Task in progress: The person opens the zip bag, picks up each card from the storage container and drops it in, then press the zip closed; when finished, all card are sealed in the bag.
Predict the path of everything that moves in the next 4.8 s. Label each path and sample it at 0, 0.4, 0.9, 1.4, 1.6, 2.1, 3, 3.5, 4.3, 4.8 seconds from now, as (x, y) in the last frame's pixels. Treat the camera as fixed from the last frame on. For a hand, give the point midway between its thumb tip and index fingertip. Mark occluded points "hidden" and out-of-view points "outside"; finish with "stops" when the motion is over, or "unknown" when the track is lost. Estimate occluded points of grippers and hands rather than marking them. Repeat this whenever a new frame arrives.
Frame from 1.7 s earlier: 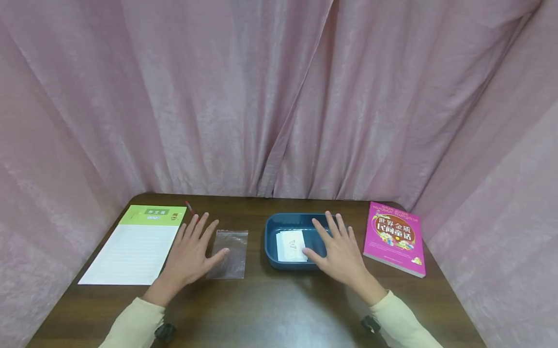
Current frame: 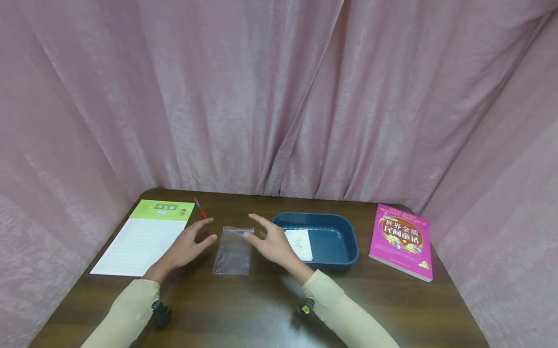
clear plastic zip bag: (234, 251) (234, 251) (234, 251) (232, 251) (233, 251) (233, 253) (224, 258) (237, 256) (274, 255) (283, 263)
left hand: (212, 226) (214, 230) (216, 230) (220, 228) (222, 229) (222, 233) (212, 229) (226, 229) (258, 238) (273, 247)
right hand: (244, 223) (237, 227) (235, 233) (239, 235) (239, 235) (240, 234) (236, 231) (253, 233) (286, 243) (294, 258)

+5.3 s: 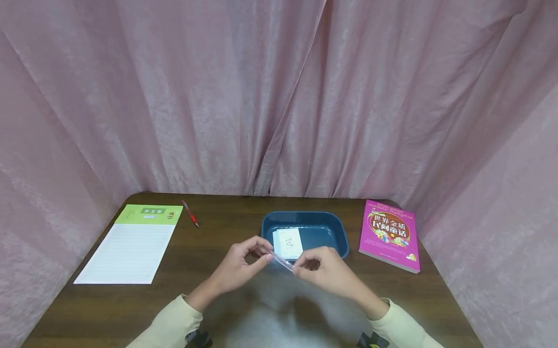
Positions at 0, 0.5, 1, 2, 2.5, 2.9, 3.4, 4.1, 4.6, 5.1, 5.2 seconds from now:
clear plastic zip bag: (279, 270) (279, 272) (280, 274) (279, 281) (280, 284) (282, 288) (282, 289) (281, 282) (280, 280) (278, 282) (278, 285)
left hand: (270, 253) (271, 258) (274, 259) (272, 272) (271, 278) (273, 281) (274, 280) (267, 281) (270, 281) (268, 283) (267, 277)
right hand: (291, 271) (290, 274) (286, 278) (283, 283) (283, 286) (284, 288) (280, 288) (286, 277) (284, 274) stops

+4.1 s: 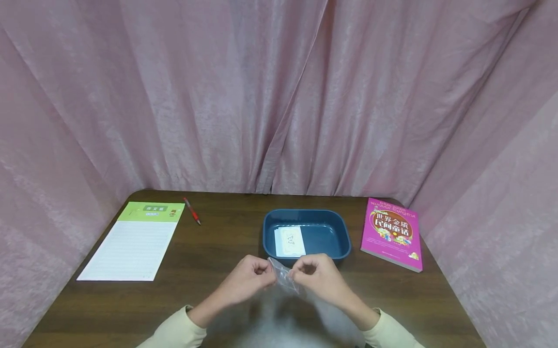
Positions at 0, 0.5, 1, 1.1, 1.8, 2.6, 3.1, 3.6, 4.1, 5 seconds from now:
clear plastic zip bag: (283, 281) (282, 279) (280, 281) (280, 284) (279, 290) (281, 290) (278, 294) (278, 292) (277, 288) (276, 277)
left hand: (269, 280) (272, 280) (270, 282) (269, 276) (272, 263) (269, 267) (269, 270) (268, 270) (267, 267) (263, 261)
right hand: (288, 276) (286, 273) (282, 275) (282, 275) (284, 277) (286, 271) (284, 272) (283, 271) (283, 274) (282, 263)

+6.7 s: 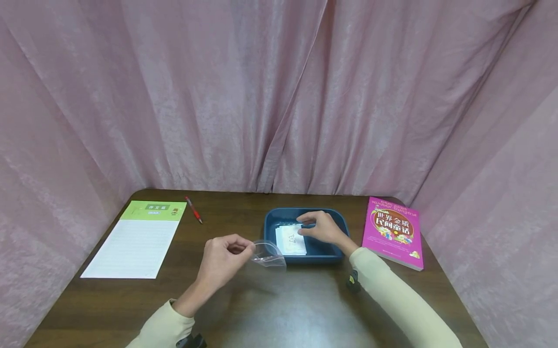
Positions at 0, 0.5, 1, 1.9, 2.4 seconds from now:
white printed card: (293, 240) (293, 240) (294, 240) (299, 239) (302, 229)
right hand: (295, 226) (293, 229) (293, 232) (304, 223) (311, 217)

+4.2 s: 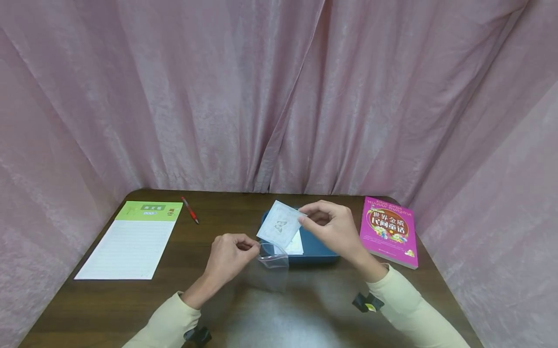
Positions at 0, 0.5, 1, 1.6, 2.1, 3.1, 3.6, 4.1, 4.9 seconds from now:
white printed card: (281, 225) (280, 231) (281, 237) (282, 241) (279, 245) (276, 258) (272, 271) (266, 270) (264, 267)
right hand: (296, 216) (294, 224) (294, 227) (293, 230) (289, 235) (282, 248) (282, 249) (294, 234) (299, 222)

